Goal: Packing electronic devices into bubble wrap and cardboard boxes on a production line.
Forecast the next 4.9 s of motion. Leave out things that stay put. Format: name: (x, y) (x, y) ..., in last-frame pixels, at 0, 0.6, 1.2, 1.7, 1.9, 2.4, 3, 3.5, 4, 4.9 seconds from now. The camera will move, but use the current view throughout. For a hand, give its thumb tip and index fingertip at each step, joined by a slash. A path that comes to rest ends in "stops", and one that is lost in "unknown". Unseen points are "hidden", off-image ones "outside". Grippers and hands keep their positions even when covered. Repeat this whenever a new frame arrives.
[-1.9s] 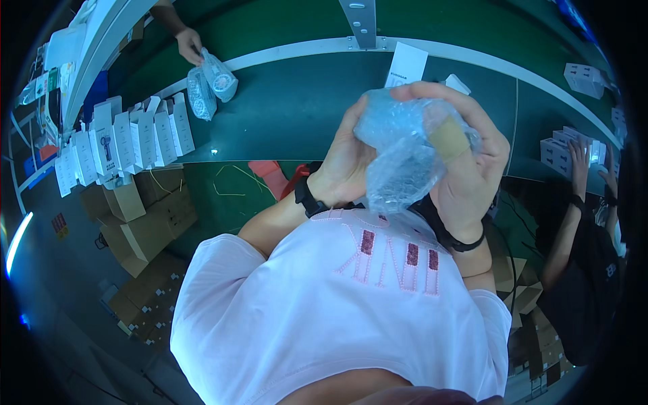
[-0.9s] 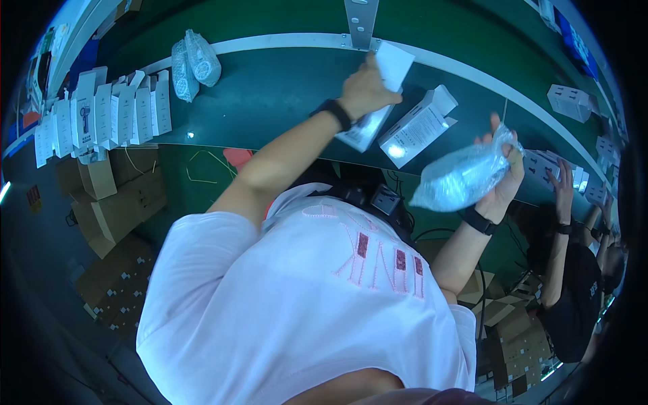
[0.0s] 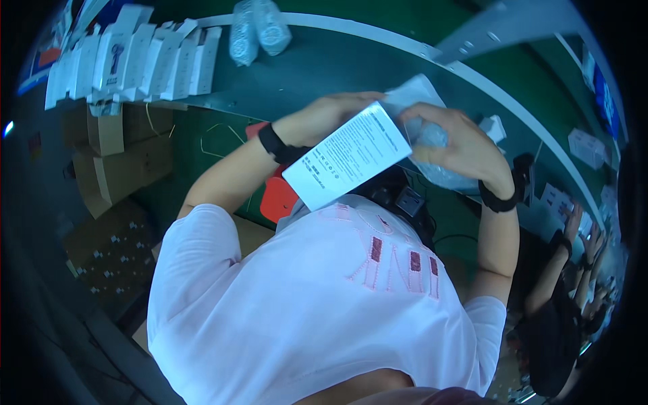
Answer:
bubble-wrapped blue handheld fan: (437, 157) (355, 129) (326, 73) (301, 98) (277, 85) (322, 93) (322, 126) hidden hidden hidden
white product box: (352, 150) (237, 127) (225, 141) (239, 114) (236, 105) (232, 137) (229, 151) (269, 160) (403, 180) (558, 143)
small white accessory packet: hidden hidden hidden (357, 89) (413, 103) (327, 56) hidden hidden hidden hidden
left hand: (369, 95)/(389, 99) (298, 94)/(325, 79) (290, 75)/(316, 105) (269, 74)/(298, 85) (247, 66)/(280, 65) (285, 57)/(338, 99) (285, 130)/(313, 75) (323, 148)/(355, 122) (439, 172)/(462, 128) (539, 124)/(564, 97)
right hand: (415, 156)/(405, 120) (333, 124)/(338, 112) outside (374, 61)/(376, 62) (410, 96)/(430, 87) (359, 50)/(366, 39) (346, 129)/(335, 92) (359, 155)/(366, 119) (445, 184)/(467, 161) (565, 160)/(565, 168)

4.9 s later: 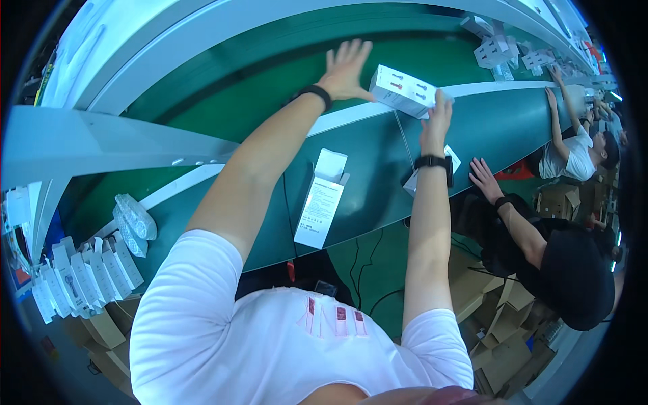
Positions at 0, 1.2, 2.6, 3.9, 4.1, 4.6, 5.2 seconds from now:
white product box: (404, 91) (332, 255) hidden hidden hidden hidden hidden
white product box: hidden (188, 263) hidden (156, 314) (152, 324) (139, 325) (123, 310)
bubble-wrapped blue handheld fan: (137, 218) (137, 218) (108, 314) (134, 255) (120, 285) (104, 301) (127, 277)
left hand: (373, 99)/(370, 45) (166, 252)/(190, 258) (125, 341)/(127, 292) (135, 281)/(152, 283) (130, 294)/(143, 286) (109, 294)/(133, 281) (104, 291)/(117, 274)
right hand: (429, 95)/(443, 97) (215, 230)/(211, 225) (107, 326)/(90, 327) (93, 212)/(106, 195) (80, 246)/(87, 245) (73, 273)/(79, 270) (204, 214)/(196, 200)

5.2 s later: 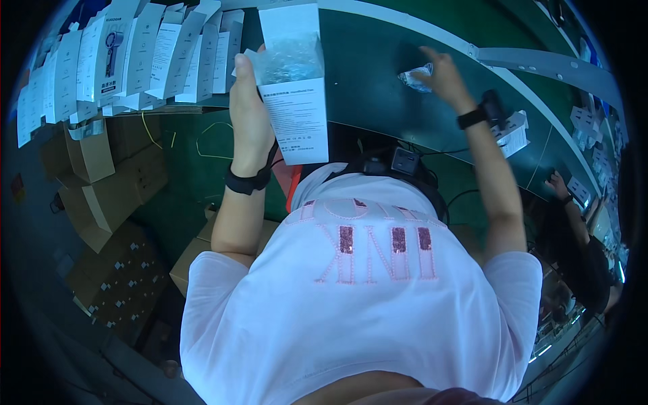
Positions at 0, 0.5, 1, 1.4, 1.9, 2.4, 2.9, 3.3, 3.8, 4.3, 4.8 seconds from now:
white product box: (511, 135) (511, 135) (511, 135) (511, 135) (511, 135) (511, 135) (511, 135) (511, 135) (466, 113) (510, 125) (505, 119)
white product box: (296, 106) (424, 146) (434, 184) (452, 184) (456, 180) (495, 183) (545, 171) stops
bubble-wrapped blue handheld fan: (289, 63) (459, 97) (467, 135) (471, 161) hidden hidden hidden hidden hidden hidden hidden
small white accessory packet: (417, 78) (502, 33) hidden hidden hidden hidden hidden hidden hidden hidden hidden
white product box: hidden hidden hidden hidden hidden hidden hidden (547, 99) (509, 138) stops
white product box: hidden hidden hidden hidden hidden hidden hidden hidden (567, 71) (601, 134) (532, 157)
left hand: (239, 58)/(281, 47) (417, 48)/(453, 83) (444, 174)/(456, 101) (436, 184)/(451, 114) (467, 173)/(472, 107) (503, 169)/(512, 136) (496, 166)/(496, 121) (518, 144)/(509, 85) (465, 111)/(453, 95) (508, 139)/(504, 110) (518, 176)/(512, 119)
right hand: (423, 69)/(423, 51) (516, 57)/(522, 34) (457, 196)/(438, 191) (523, 171)/(528, 118) (503, 166)/(496, 136) (504, 183)/(513, 157) (559, 144)/(570, 145) (565, 111)/(564, 110) (569, 73)/(577, 72) (589, 123)/(602, 133) (508, 174)/(543, 159)

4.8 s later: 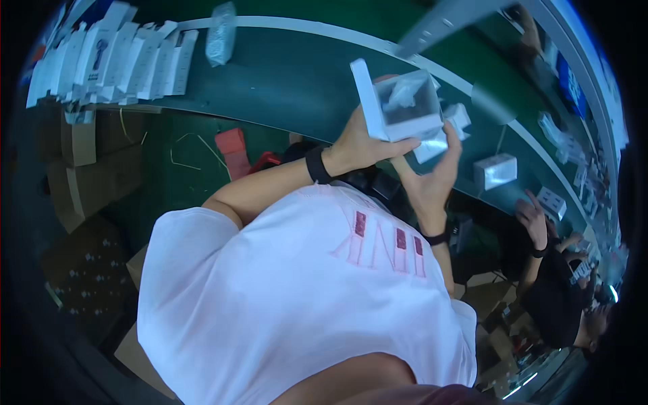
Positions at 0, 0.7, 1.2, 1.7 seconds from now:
white product box: (401, 94) (347, 68) stops
bubble-wrapped blue handheld fan: (221, 35) (221, 35) (219, 32) (188, 67)
white product box: (402, 104) (265, 80) (262, 88) hidden
small white accessory packet: (403, 93) (313, 55) (273, 44) hidden
left hand: (413, 147)/(395, 84) (277, 52)/(292, 63) (226, 59)/(219, 40) (182, 108)/(228, 76)
right hand: (402, 148)/(448, 122) (321, 39)/(325, 42) (283, 29)/(303, 6) (198, 70)/(178, 57)

